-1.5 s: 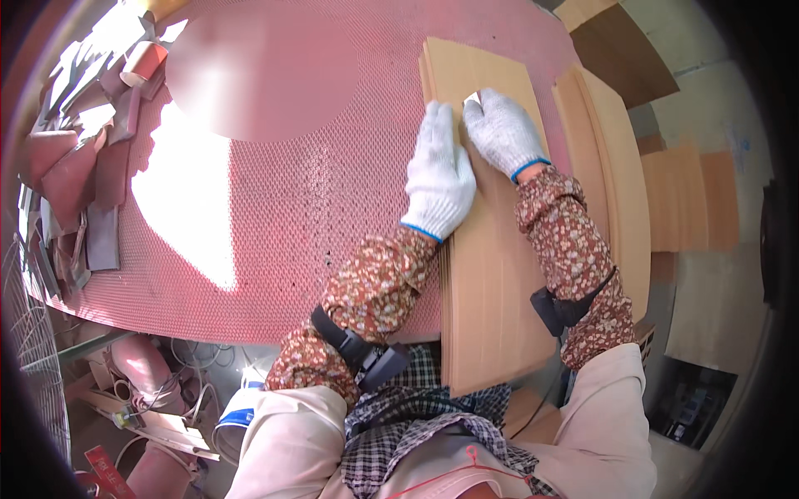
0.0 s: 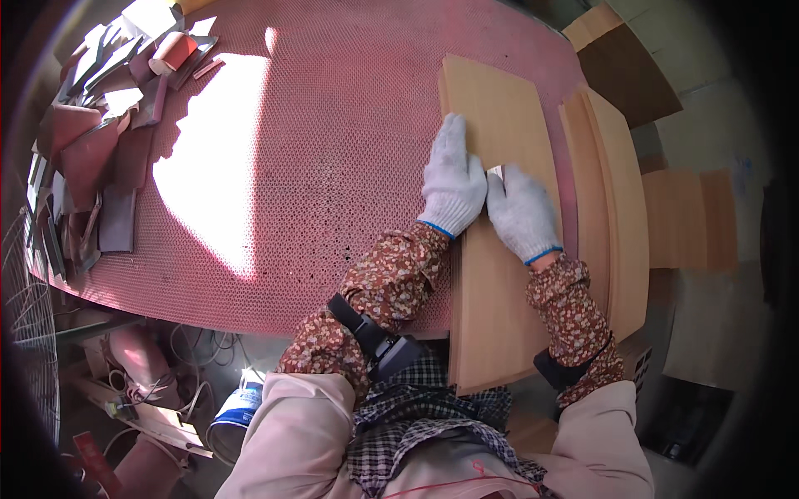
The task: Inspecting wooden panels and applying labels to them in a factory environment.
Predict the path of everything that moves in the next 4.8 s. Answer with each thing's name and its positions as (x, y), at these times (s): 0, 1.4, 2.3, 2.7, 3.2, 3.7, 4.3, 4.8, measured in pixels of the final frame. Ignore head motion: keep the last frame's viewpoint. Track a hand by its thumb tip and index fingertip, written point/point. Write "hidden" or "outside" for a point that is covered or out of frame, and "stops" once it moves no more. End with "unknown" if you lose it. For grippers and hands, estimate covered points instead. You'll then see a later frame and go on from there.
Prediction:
small white sanding pad: (496, 173) (479, 344) (503, 318) (548, 314) (522, 346) (415, 368) (543, 324) (543, 327)
thin wooden panel: (506, 225) (506, 225) (506, 225) (486, 211) (474, 222) (297, 223) (302, 194) (301, 180)
left hand: (466, 157)/(455, 121) (445, 151)/(434, 120) (447, 145)/(435, 115) (467, 265)/(442, 219) (409, 316)/(399, 283) (226, 314)/(179, 285) (370, 247)/(326, 199) (320, 138)/(276, 114)
right hand: (492, 179)/(500, 186) (472, 350)/(483, 356) (498, 326)/(506, 331) (546, 319)/(550, 316) (525, 346)/(517, 338) (423, 373)/(427, 352) (539, 332)/(548, 312) (545, 331)/(551, 312)

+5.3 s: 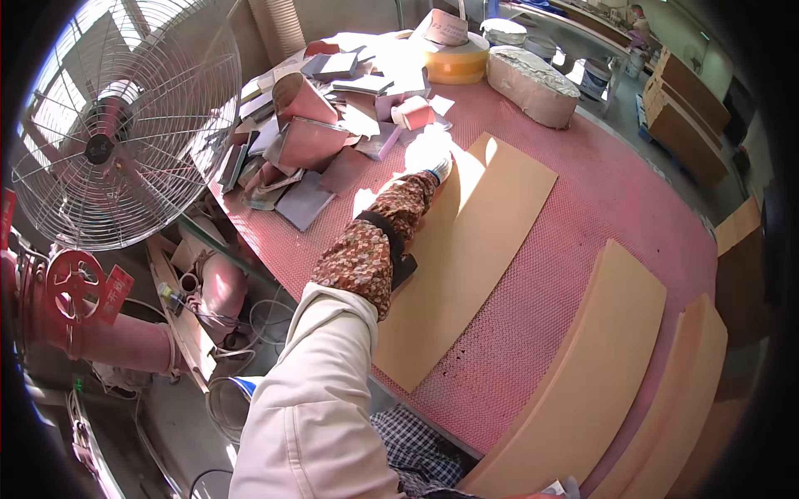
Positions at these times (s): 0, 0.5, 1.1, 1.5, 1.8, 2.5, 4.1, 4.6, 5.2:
small white sanding pad: (554, 489) (556, 488) (558, 487) (559, 486) (568, 492) (558, 498) outside outside outside
stack of wooden panels: (593, 380) (593, 380) (593, 380) (593, 380) (593, 380) (576, 402) (536, 386) (547, 381) (531, 379)
left hand: (445, 146)/(442, 143) (398, 125)/(396, 115) (411, 190)/(408, 157) (474, 393)/(486, 329) (527, 437)/(527, 371) (517, 467)/(515, 407) (586, 336)/(580, 285) (618, 300)/(613, 248) (629, 292)/(611, 263)
right hand: (548, 489)/(565, 480) (562, 486)/(568, 482) (560, 486)/(569, 482) (556, 490)/(568, 481) (572, 491)/(577, 477) (569, 498)/(576, 473) outside outside outside/(460, 494)

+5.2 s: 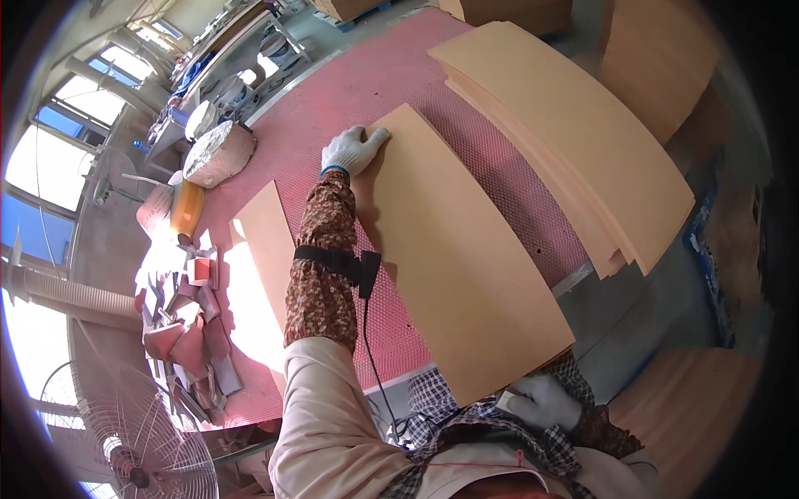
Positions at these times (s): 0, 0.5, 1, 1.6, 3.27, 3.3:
small white sanding pad: (508, 402) (535, 406) (579, 305) (572, 301) (565, 314) (564, 314)
left hand: (389, 132)/(366, 138) (373, 134)/(335, 125) (444, 347)/(406, 315) (466, 350)/(426, 320) (348, 205)/(336, 204) (354, 201)/(338, 203)
right hand: (511, 401)/(501, 384) (535, 405)/(523, 401) (587, 297)/(562, 272) (577, 297)/(555, 277) (567, 314)/(576, 313) (565, 316)/(574, 314)

